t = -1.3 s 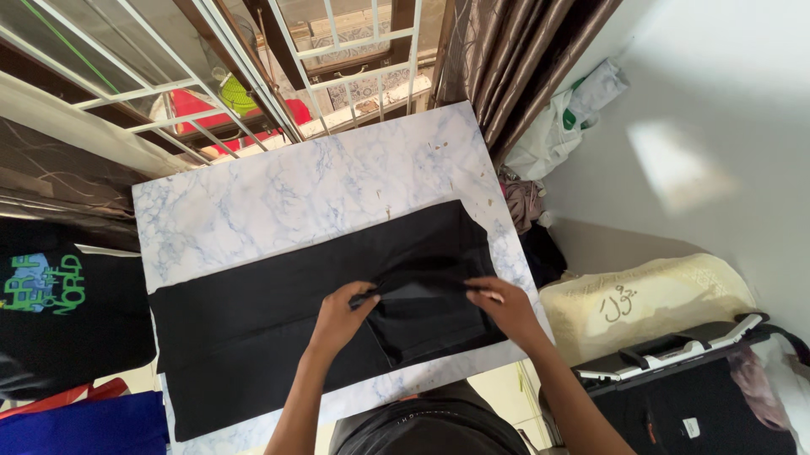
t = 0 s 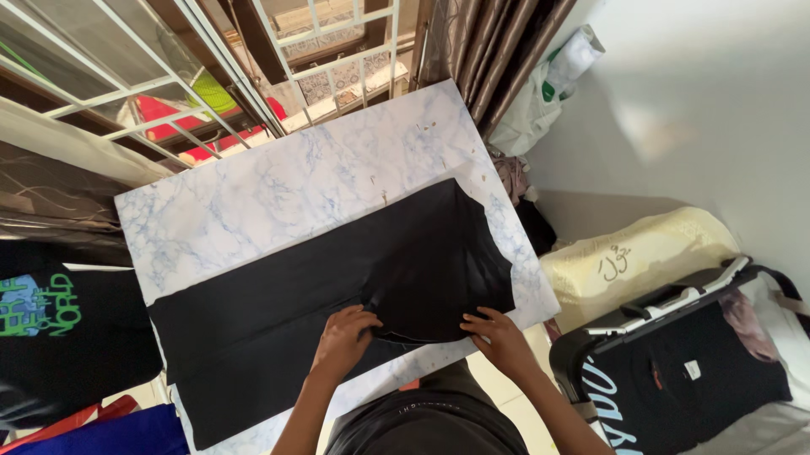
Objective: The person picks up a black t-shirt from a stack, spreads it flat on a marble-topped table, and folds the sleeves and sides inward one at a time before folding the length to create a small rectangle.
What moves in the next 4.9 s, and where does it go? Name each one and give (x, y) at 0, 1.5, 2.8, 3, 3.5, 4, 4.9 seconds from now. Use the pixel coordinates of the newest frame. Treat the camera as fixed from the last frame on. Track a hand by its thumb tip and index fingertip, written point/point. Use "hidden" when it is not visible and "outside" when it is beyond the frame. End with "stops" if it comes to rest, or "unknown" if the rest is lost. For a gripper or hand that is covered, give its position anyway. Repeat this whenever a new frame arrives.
black t-shirt with purple print: (332, 311) (328, 307) (335, 306) (336, 305) (332, 304) (328, 297) (318, 301)
left hand: (370, 334)/(377, 323) (347, 249)/(335, 246) (385, 290)/(377, 265) (381, 290)/(379, 272) (383, 268)/(381, 259) (402, 260)/(362, 219) (404, 263)/(354, 223)
right hand: (473, 338)/(464, 325) (435, 199)/(438, 191) (450, 259)/(434, 245) (451, 266)/(439, 249) (429, 273)/(422, 251) (402, 240)/(402, 217) (426, 203)/(430, 173)

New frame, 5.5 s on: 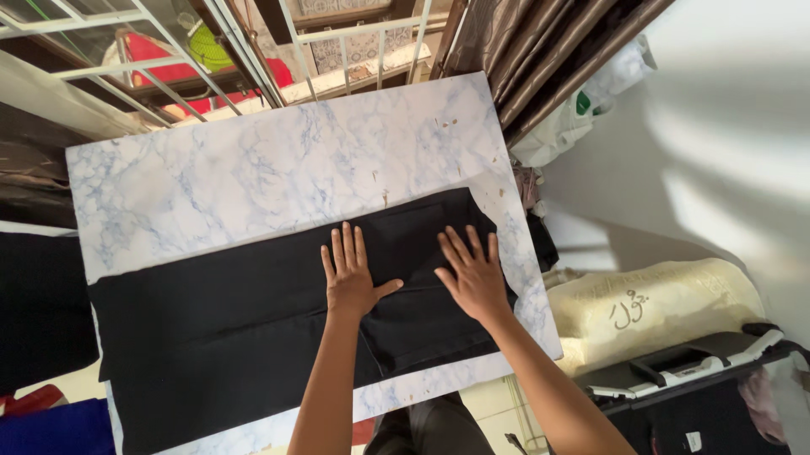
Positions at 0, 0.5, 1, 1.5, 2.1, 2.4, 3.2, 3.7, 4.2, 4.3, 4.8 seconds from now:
black t-shirt with purple print: (304, 320) (326, 320) (328, 315) (324, 320) (321, 326) (312, 325) (300, 326) (296, 335) (341, 328) (353, 326) (369, 314)
left hand: (404, 284)/(353, 228) (315, 346)/(281, 321) (307, 353)/(268, 326) (294, 359)/(264, 332) (136, 365)/(99, 370) (146, 359)/(109, 362) (142, 359)/(139, 353) (159, 364)/(147, 358) (257, 353)/(239, 338) (279, 346)/(262, 331) (324, 330)/(304, 315)
right hand: (437, 269)/(443, 236) (431, 338)/(440, 276) (436, 341)/(444, 279) (433, 338)/(440, 280) (266, 348)/(270, 328) (165, 371)/(179, 358) (134, 341)/(163, 335) (145, 345)/(170, 339) (248, 331)/(261, 325) (275, 324)/(284, 319) (358, 319)/(352, 323)

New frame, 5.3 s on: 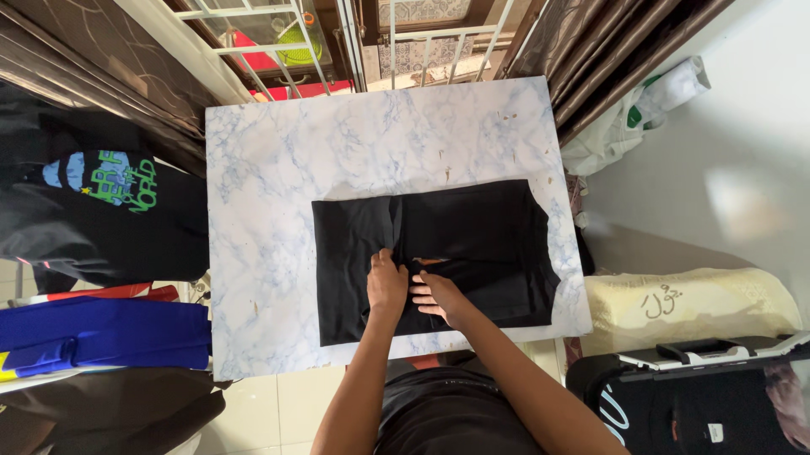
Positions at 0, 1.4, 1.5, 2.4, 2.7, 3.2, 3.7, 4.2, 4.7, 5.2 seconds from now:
black t-shirt with purple print: (434, 262) (430, 259) (430, 258) (425, 251) (421, 248) (422, 250) (421, 249) (421, 247) (429, 256) (432, 259)
left hand: (401, 265)/(388, 253) (329, 274)/(338, 256) (330, 270)/(338, 253) (314, 202)/(315, 201) (314, 200)/(307, 194) (334, 227)/(324, 199) (340, 233)/(327, 206) (339, 265)/(336, 239) (357, 288)/(339, 258) (405, 292)/(390, 265)
right hand: (424, 273)/(415, 280) (386, 279)/(380, 257) (385, 280)/(382, 254) (383, 197)/(387, 190) (377, 194)/(381, 183) (350, 229)/(357, 194) (342, 239)/(344, 206) (346, 256)/(350, 228) (366, 306)/(375, 269) (427, 313)/(434, 279)

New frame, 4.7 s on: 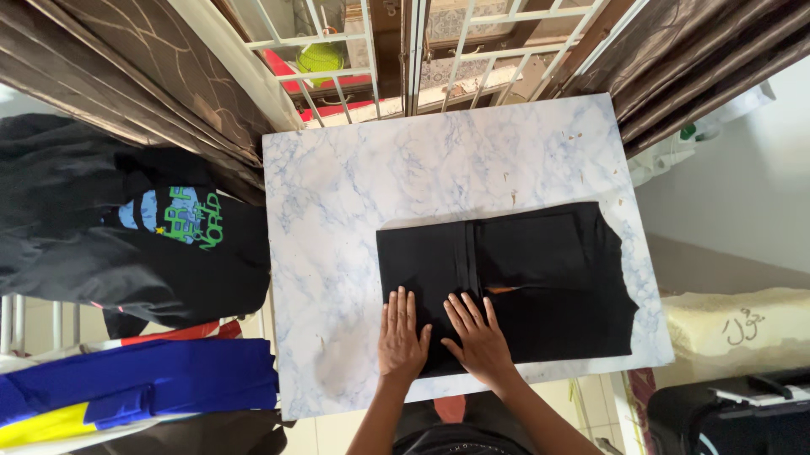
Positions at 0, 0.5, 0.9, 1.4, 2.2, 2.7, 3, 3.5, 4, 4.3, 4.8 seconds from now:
black t-shirt with purple print: (505, 288) (506, 291) (505, 294) (501, 289) (453, 297) (452, 297) (449, 296) (450, 296) (448, 297) (448, 298) (451, 305)
left hand: (429, 323)/(409, 292) (480, 326)/(462, 297) (486, 309)/(465, 284) (395, 304)/(365, 300) (339, 307)/(330, 307) (340, 309)/(333, 309) (339, 308)/(332, 310) (337, 309)/(331, 309) (337, 308)/(330, 311) (336, 309)/(329, 311) (332, 316)/(326, 317)
right hand: (441, 342)/(448, 302) (504, 348)/(510, 311) (552, 334)/(557, 301) (543, 321)/(549, 295) (427, 328)/(417, 290) (391, 308)/(385, 273) (374, 284)/(375, 245) (378, 261)/(381, 222) (399, 304)/(400, 264) (406, 349)/(408, 301) (425, 340)/(429, 302)

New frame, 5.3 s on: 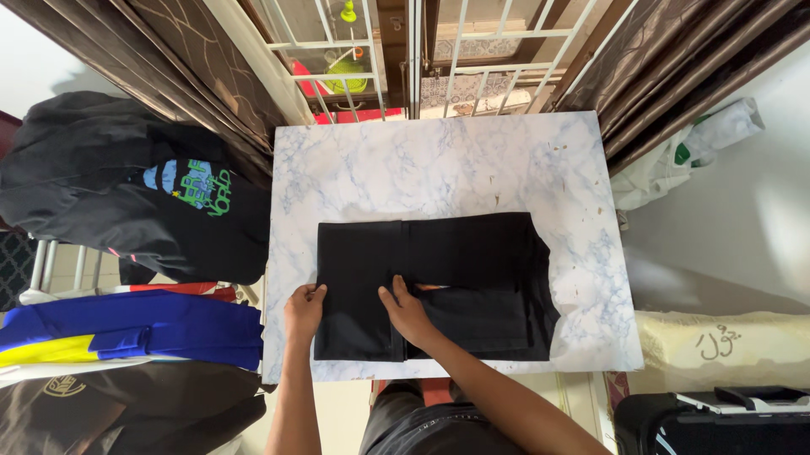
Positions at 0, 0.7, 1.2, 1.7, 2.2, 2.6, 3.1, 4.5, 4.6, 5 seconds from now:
black t-shirt with purple print: (432, 288) (436, 290) (490, 290) (500, 288) (484, 285) (487, 285) stops
left hand: (323, 286)/(315, 287) (342, 283)/(332, 284) (445, 282)/(432, 277) (508, 285)/(494, 280) (512, 281)/(504, 274) (501, 227)/(500, 215) (514, 221)/(510, 214) (530, 219)/(526, 213) stops
right hand: (383, 290)/(398, 277) (402, 285)/(404, 275) (455, 267)/(440, 256) (516, 270)/(495, 256) (538, 289)/(529, 282) (527, 332)/(530, 333) (522, 336)/(534, 345) (540, 348)/(544, 354) stops

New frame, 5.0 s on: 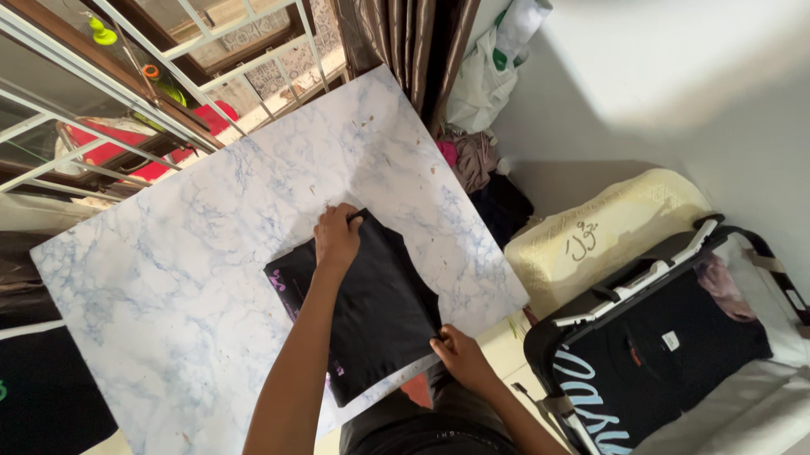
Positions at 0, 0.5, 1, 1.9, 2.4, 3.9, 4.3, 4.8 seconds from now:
black t-shirt with purple print: (359, 305) (359, 304) (362, 309) (247, 210) (301, 300) (311, 312) (313, 301) (313, 302)
left hand: (359, 219)/(355, 213) (363, 220)/(357, 212) (375, 228)/(360, 221) (139, 246)/(134, 230) (239, 381)/(240, 367) (237, 341)/(219, 329) (282, 266)/(260, 243) (276, 265)/(235, 251)
right hand: (432, 343)/(440, 344) (432, 339)/(446, 338) (422, 346)/(437, 348) (359, 208)/(357, 185) (398, 316)/(381, 305) (382, 296)/(396, 279) (290, 277)/(285, 245) (333, 264)/(338, 228)

